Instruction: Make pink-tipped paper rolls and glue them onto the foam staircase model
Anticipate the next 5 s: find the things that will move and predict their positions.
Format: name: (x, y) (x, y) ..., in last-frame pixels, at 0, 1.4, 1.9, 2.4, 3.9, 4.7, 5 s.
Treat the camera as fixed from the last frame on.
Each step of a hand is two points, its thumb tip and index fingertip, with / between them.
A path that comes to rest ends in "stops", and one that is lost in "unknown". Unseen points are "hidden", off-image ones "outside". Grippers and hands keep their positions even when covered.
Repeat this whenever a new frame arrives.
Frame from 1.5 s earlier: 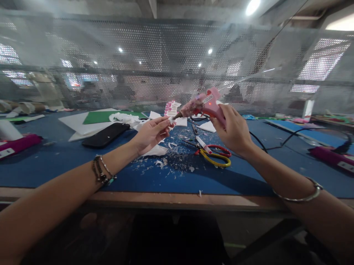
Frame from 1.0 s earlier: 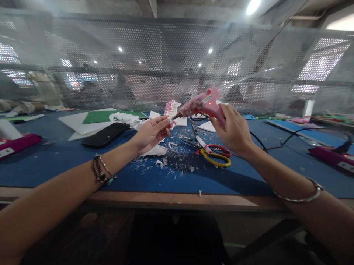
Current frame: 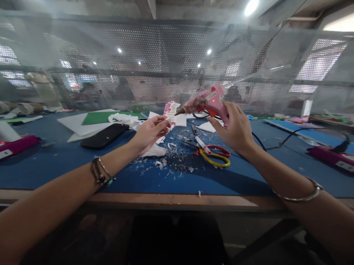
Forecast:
pink hot glue gun: (206, 102) (245, 133) (238, 123) stops
small pink-tipped paper roll: (169, 119) (157, 108) (157, 113) (153, 112) (172, 121) stops
foam staircase with dark red-tipped rolls: hidden (157, 124) (157, 124) hidden (181, 129) stops
left hand: (169, 120)/(169, 121) (155, 110)/(157, 109) (157, 116)/(157, 115) (154, 113)/(153, 114) (169, 121)/(171, 121) stops
right hand: (210, 119)/(216, 105) (246, 138)/(255, 142) (207, 115)/(206, 120) unknown

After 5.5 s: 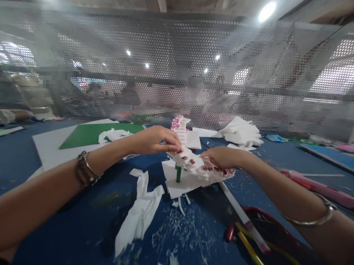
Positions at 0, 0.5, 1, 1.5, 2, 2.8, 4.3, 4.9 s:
small pink-tipped paper roll: (181, 153) (180, 153) (178, 155) (178, 156) (178, 155) (178, 155) (173, 150) hidden
left hand: (179, 152)/(183, 155) (172, 151)/(182, 156) (165, 152)/(178, 158) (164, 155)/(176, 160) (166, 155)/(178, 157) (170, 155)/(176, 157) (174, 147)/(176, 145) (174, 146)/(170, 147)
right hand: (211, 166)/(207, 169) (210, 165)/(205, 168) (210, 166)/(204, 168) (213, 166)/(202, 165) (215, 167)/(205, 166) (215, 167)/(204, 165) (208, 161)/(202, 165) (238, 124)/(231, 126)

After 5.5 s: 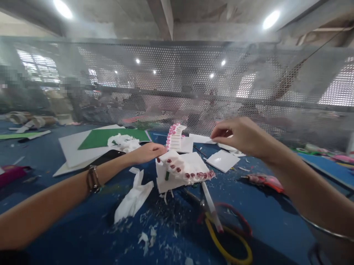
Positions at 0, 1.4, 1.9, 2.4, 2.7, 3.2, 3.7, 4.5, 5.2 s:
foam staircase with dark red-tipped rolls: (183, 170) (183, 170) (183, 170) (183, 170) (184, 167) (183, 169) (173, 162) (164, 156) (167, 155)
large white tissue sheet: (133, 202) (133, 202) (133, 202) (133, 202) (133, 202) (133, 202) (133, 202) (143, 163) (139, 165)
small white tissue strip: (138, 177) (138, 177) (138, 177) (138, 177) (138, 177) (138, 177) (138, 177) (131, 163) (126, 163)
right hand: (214, 139)/(213, 143) (222, 189)/(220, 200) (221, 188)/(217, 198) (203, 154)/(200, 158) (195, 161)/(188, 156) (192, 163)/(191, 164) (187, 158)/(188, 162) unknown

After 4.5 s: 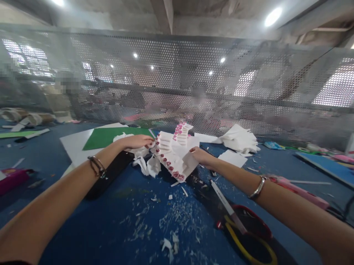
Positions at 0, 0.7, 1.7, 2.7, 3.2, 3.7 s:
foam staircase with dark red-tipped rolls: (174, 157) (177, 155) (176, 160) (176, 160) (176, 160) (182, 167)
foam staircase with bright pink-tipped rolls: (184, 135) (184, 135) (192, 129) (200, 120) (203, 121) (198, 139)
left hand: (153, 141)/(155, 142) (150, 165)/(146, 164) (153, 162)/(150, 163) (152, 159)/(154, 157) (159, 137)/(163, 140) (170, 147)/(168, 150)

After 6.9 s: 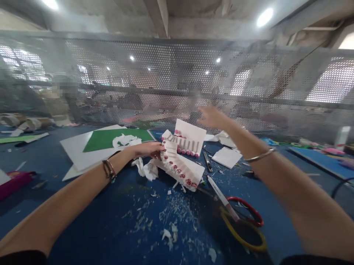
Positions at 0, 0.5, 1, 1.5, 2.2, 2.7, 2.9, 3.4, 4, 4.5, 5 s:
foam staircase with dark red-tipped rolls: (179, 166) (179, 165) (180, 157) stops
large white tissue sheet: (150, 170) (150, 170) (150, 170) (158, 165) (190, 197) (204, 219) (201, 223) (201, 218) (196, 186) (198, 208) (147, 141)
left hand: (167, 151)/(166, 152) (167, 146)/(166, 149) (164, 153)/(164, 150) (154, 162)/(158, 159) (181, 171)/(177, 167) (190, 190)/(186, 166) (189, 204)/(191, 180) (176, 212)/(178, 211) (167, 173)/(168, 174) (186, 197)/(188, 166) (147, 138)/(145, 144)
right hand: (196, 124)/(196, 120) (196, 134)/(198, 134) (199, 133)/(200, 131) (228, 187)/(229, 195) (182, 177)/(184, 185) (196, 184)/(208, 195) (193, 182)/(206, 192) (202, 178)/(208, 186) (208, 170)/(215, 180) (205, 187)/(215, 197) (223, 202)/(227, 211)

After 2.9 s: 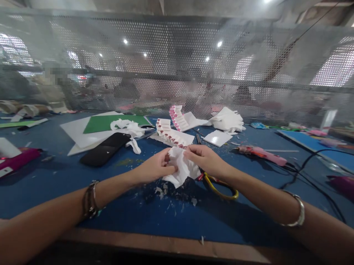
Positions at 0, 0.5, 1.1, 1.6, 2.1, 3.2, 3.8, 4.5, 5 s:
large white tissue sheet: (180, 166) (182, 165) (183, 149) (182, 162) (143, 121) (132, 128) stops
small white tissue strip: (134, 146) (134, 146) (134, 146) (134, 146) (134, 146) (134, 146) (146, 152) (217, 174) hidden
left hand: (179, 170)/(183, 155) (168, 177)/(170, 177) (161, 148)/(162, 150) (176, 164)/(180, 143) (143, 120)/(141, 125) (131, 133)/(138, 131) (157, 150)/(154, 151) (116, 148)/(121, 140) (97, 158)/(103, 140)
right hand: (183, 153)/(194, 161) (191, 150)/(197, 157) (197, 144)/(203, 152) (192, 156)/(201, 164) (208, 168)/(211, 176) (211, 175)/(214, 183) (211, 172)/(212, 178) (216, 175)/(212, 181) unknown

